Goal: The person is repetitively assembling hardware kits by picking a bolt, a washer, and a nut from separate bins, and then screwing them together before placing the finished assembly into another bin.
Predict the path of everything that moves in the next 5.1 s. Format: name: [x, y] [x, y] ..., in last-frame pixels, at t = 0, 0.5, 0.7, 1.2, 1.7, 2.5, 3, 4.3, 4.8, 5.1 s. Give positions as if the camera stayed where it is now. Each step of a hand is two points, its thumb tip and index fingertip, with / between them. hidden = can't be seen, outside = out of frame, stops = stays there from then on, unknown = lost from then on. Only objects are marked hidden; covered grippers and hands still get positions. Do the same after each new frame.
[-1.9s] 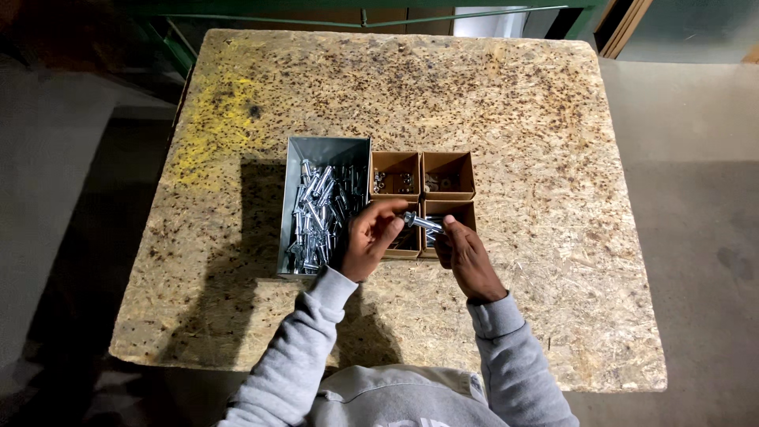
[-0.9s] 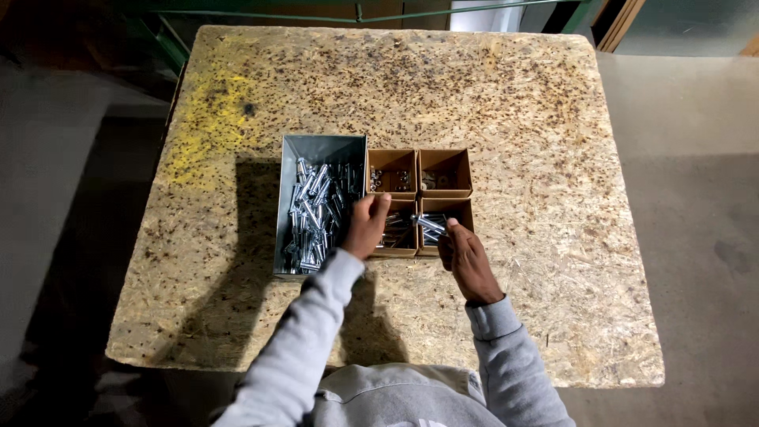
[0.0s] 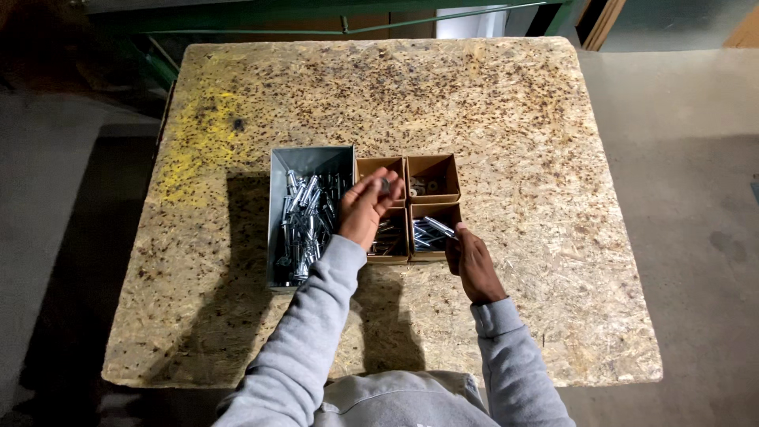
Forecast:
steel anchor bolt: [442, 228] [451, 233] [435, 242] [461, 220] [470, 230] [426, 239] hidden hidden hidden hidden
steel anchor sleeve: [439, 225] [447, 230] [428, 241] [338, 202] hidden hidden hidden hidden hidden hidden
left hand: [376, 182]/[383, 170] [429, 178]/[436, 176] [429, 243]/[432, 232] [324, 207]/[338, 208] [405, 228]/[406, 223] [343, 246]/[348, 245] [323, 257]/[324, 254] [393, 216]/[397, 203] [380, 196]/[386, 216] [391, 219]/[397, 209]
right hand: [457, 219]/[461, 247] [468, 224]/[473, 254] [451, 228]/[455, 259] [477, 220]/[470, 242] [488, 230]/[478, 253] [439, 235]/[435, 247] [437, 239]/[452, 240] [424, 237]/[412, 232] [429, 234]/[418, 231] [430, 233]/[418, 231]

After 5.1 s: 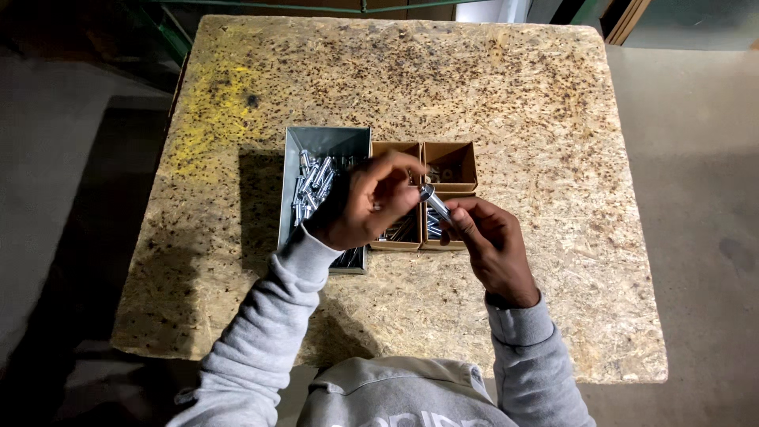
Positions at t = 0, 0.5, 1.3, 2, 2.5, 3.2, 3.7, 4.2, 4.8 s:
steel anchor bolt: [438, 205] [436, 205] [428, 214] [432, 213] [428, 211] [428, 217] [429, 213] [427, 214] [452, 214]
small steel hex nut: [425, 190] [423, 190] hidden hidden hidden hidden hidden hidden [379, 184]
flat steel washer: [427, 193] [425, 194] hidden hidden hidden hidden [412, 206] [412, 207] [438, 204]
steel anchor sleeve: [438, 205] [436, 205] [426, 214] [430, 212] [427, 210] [425, 216] [426, 212] [426, 213] [451, 213]
left hand: [419, 190]/[423, 181] [421, 194]/[414, 196] [415, 189]/[406, 206] [417, 192]/[408, 206] [410, 188]/[407, 213] [418, 196]/[403, 219] [408, 205]/[408, 200] [402, 193]/[401, 213] [329, 169]/[384, 138]
right hand: [454, 209]/[440, 207] [451, 207]/[438, 205] [443, 216]/[431, 211] [447, 215]/[434, 212] [445, 218]/[441, 210] [447, 220]/[441, 213] [451, 219]/[443, 211] [450, 219]/[441, 212] [471, 220]/[461, 214]

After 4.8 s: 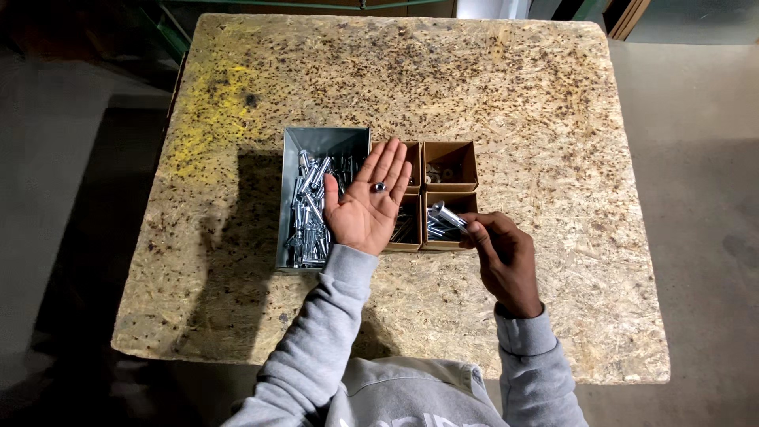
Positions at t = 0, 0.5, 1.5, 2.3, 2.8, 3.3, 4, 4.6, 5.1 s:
steel anchor bolt: [452, 218] [460, 216] [474, 241] [445, 242] [445, 237] hidden hidden hidden hidden
small steel hex nut: [378, 187] [388, 172] hidden hidden hidden hidden hidden hidden hidden
steel anchor sleeve: [451, 217] [459, 215] [471, 238] [366, 199] [387, 212] hidden hidden hidden hidden
steel anchor bolt: hidden hidden hidden hidden hidden hidden [336, 215] [371, 242] [376, 235]
steel anchor sleeve: hidden hidden hidden hidden hidden hidden [336, 215] [369, 245] hidden
left hand: [327, 172]/[383, 141] [366, 139]/[373, 157] [433, 156]/[437, 144] [346, 205]/[355, 206] [386, 220]/[384, 200] [347, 260]/[351, 254] [337, 217]/[331, 206] [378, 244]/[380, 237] [378, 241]/[377, 231]
right hand: [471, 224]/[461, 217] [478, 221]/[469, 216] [489, 245]/[483, 241] [461, 246]/[461, 236] [460, 241]/[463, 240] [439, 238]/[443, 236] [408, 271]/[416, 267] [388, 222]/[394, 253] [413, 239]/[406, 204]

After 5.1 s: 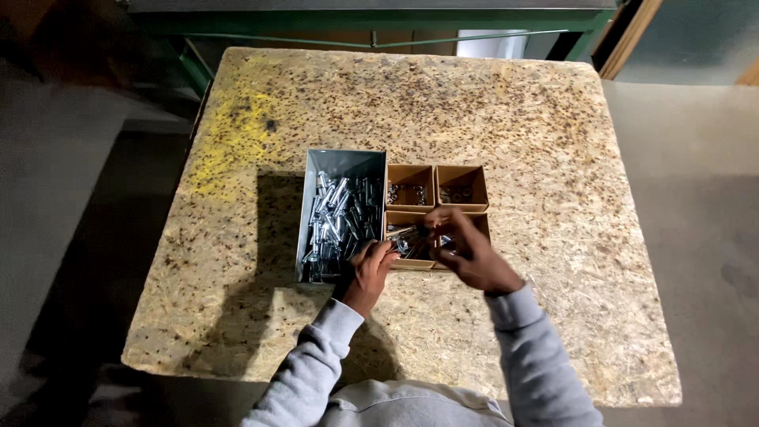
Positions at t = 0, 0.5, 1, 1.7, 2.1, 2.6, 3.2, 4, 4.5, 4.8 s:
steel anchor bolt: [393, 249] [398, 247] [398, 249] [352, 261] [328, 256] [332, 255] [333, 252] [320, 250] [313, 258] [334, 257]
small steel hex nut: [403, 246] [412, 243] hidden hidden hidden hidden hidden [419, 219] [432, 214] [409, 192]
flat steel washer: hidden hidden hidden [354, 256] [327, 250] [329, 249] [331, 247] [316, 245] [310, 252] [335, 251]
left hand: [395, 255]/[393, 246] [403, 254]/[401, 248] [402, 256]/[401, 250] [353, 265]/[363, 262] [331, 256]/[342, 254] [334, 257]/[343, 256] [335, 256]/[342, 255] [323, 254]/[334, 252] [316, 262]/[329, 259] [337, 260]/[350, 258]
right hand: [433, 250]/[426, 217] [411, 232]/[417, 231] [412, 244]/[413, 242] [407, 222]/[409, 213] [413, 239]/[408, 222] [413, 251]/[426, 263] [405, 257]/[419, 262] [435, 211]/[409, 199] [473, 193]/[417, 184] [452, 160]/[428, 191]

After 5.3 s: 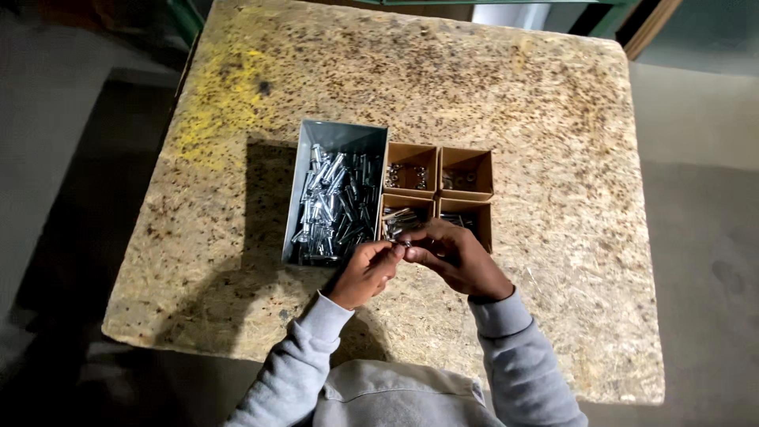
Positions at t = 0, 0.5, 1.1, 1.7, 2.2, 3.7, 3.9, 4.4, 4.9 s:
steel anchor bolt: [397, 246] [330, 240] [324, 255] [329, 245] [341, 246] [366, 250] [372, 236] [447, 255] hidden
flat steel washer: [407, 244] hidden hidden [420, 197] [439, 202] hidden hidden hidden hidden
steel anchor sleeve: hidden [330, 240] [324, 255] [329, 245] [341, 246] [433, 188] [396, 212] hidden hidden
left hand: [401, 250]/[398, 266] [322, 229]/[342, 237] [321, 249]/[339, 255] [325, 236]/[342, 242] [338, 236]/[355, 243] [365, 246]/[387, 245] [372, 247]/[383, 237] [412, 251]/[408, 234] [348, 204]/[342, 203]
right hand: [402, 252]/[399, 236] [478, 205]/[472, 202] [418, 233]/[421, 236] [421, 196]/[424, 198] [449, 208]/[437, 190] [449, 193]/[446, 194] [405, 217]/[411, 209] [463, 237]/[464, 246] [461, 238]/[462, 234]

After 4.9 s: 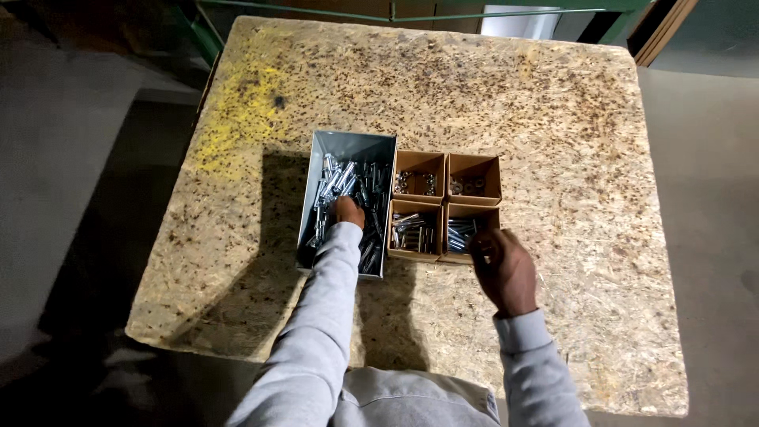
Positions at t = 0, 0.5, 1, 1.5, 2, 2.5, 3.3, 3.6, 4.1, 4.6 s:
steel anchor bolt: hidden [415, 208] [421, 190] [423, 189] [421, 188] [422, 191] [398, 194] [418, 193] [411, 202] [398, 206]
small steel hex nut: hidden [426, 203] [434, 185] [437, 182] [432, 178] [431, 185] hidden hidden hidden hidden
flat steel washer: hidden hidden [430, 186] [430, 184] [429, 182] [428, 187] [427, 183] [427, 182] [464, 163] [515, 137]
left hand: [358, 214]/[352, 213] [407, 212]/[411, 206] [416, 195]/[419, 199] [417, 193]/[420, 198] [414, 189]/[421, 199] [415, 189]/[419, 200] [394, 187]/[405, 205] [413, 189]/[421, 208] [408, 195]/[419, 212] [392, 201]/[400, 223]
right hand: [469, 245]/[471, 241] [435, 201]/[432, 223] [456, 179]/[460, 169] [436, 175]/[438, 179] [430, 185]/[429, 177] [431, 188]/[429, 181] [410, 175]/[407, 165] [433, 169]/[440, 145] [439, 171]/[446, 168] [525, 141]/[514, 144]

